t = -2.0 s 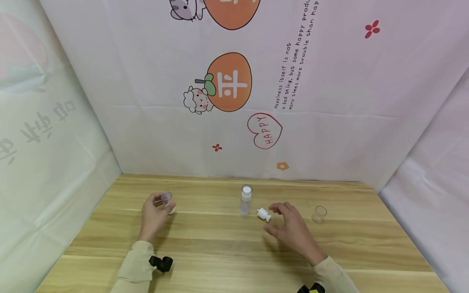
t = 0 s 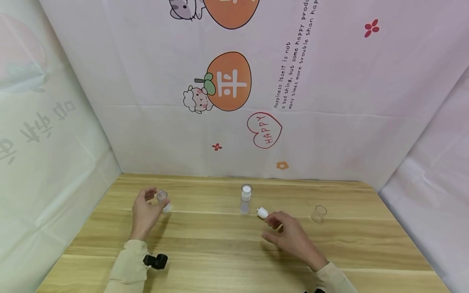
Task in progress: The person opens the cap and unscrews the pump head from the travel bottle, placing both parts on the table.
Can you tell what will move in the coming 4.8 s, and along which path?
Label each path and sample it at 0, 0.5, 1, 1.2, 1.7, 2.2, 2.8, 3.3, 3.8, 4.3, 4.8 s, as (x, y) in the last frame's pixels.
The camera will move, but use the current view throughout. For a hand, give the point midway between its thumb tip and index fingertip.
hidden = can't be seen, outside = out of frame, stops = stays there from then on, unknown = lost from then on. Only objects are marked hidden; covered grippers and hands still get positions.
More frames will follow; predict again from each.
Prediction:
left hand: (166, 194) (167, 190) (183, 189) (192, 190) (216, 198) (234, 201) (244, 203) (249, 202) stops

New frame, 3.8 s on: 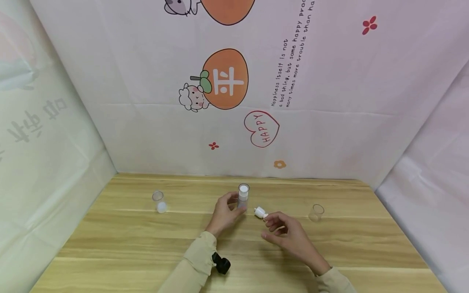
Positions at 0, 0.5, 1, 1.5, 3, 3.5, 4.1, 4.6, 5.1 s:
clear travel bottle body: (243, 206) (242, 206) (237, 205) (226, 206) (221, 210) stops
white pump head: (243, 194) (243, 194) (240, 194) (234, 196) (239, 208) stops
clear plastic cap: (243, 190) (243, 191) (241, 190) (236, 194) (241, 208) stops
left hand: (247, 201) (249, 201) (246, 199) (239, 202) (234, 210) stops
right hand: (268, 228) (268, 228) (266, 224) (260, 219) (243, 207) stops

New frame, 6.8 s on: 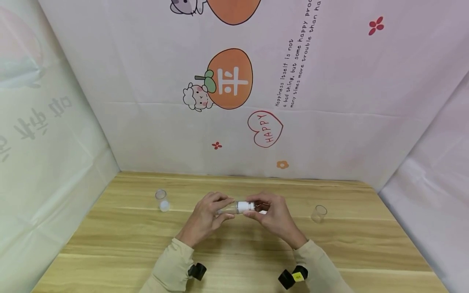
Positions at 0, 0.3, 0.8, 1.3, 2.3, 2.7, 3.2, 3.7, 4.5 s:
clear plastic cap: (248, 207) (248, 206) (250, 204) (251, 205) (259, 208) (268, 207) (285, 206) (292, 206) (291, 210)
right hand: (248, 208) (249, 207) (250, 204) (251, 206) (256, 209) (264, 206) (275, 205) (282, 205) (289, 208)

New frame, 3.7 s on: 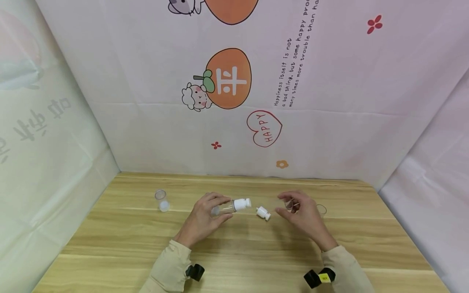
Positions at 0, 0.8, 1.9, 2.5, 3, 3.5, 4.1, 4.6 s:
white pump head: (242, 203) (241, 204) (241, 204) (241, 205) (242, 205) (243, 206) (245, 208) (249, 211)
right hand: (281, 205) (288, 208) (290, 212) (289, 212) (289, 209) (288, 205) (271, 206) (256, 209)

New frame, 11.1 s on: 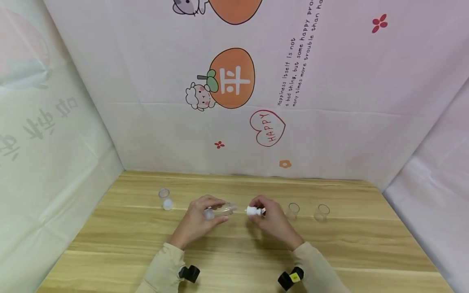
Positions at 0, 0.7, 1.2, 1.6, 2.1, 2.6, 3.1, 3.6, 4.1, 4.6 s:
clear travel bottle body: (220, 212) (215, 209) (214, 209) (214, 209) (214, 209) (214, 208) (214, 208) (212, 207) (210, 205) (205, 204)
white pump head: (254, 211) (241, 211) (239, 210) stops
left hand: (231, 212) (226, 209) (225, 209) (225, 209) (225, 209) (225, 208) (224, 208) (223, 207) (221, 203) (214, 202)
right hand: (254, 212) (243, 212) (241, 211) (239, 212) (238, 211) (238, 210) (238, 210) (239, 208) (247, 207) (255, 211)

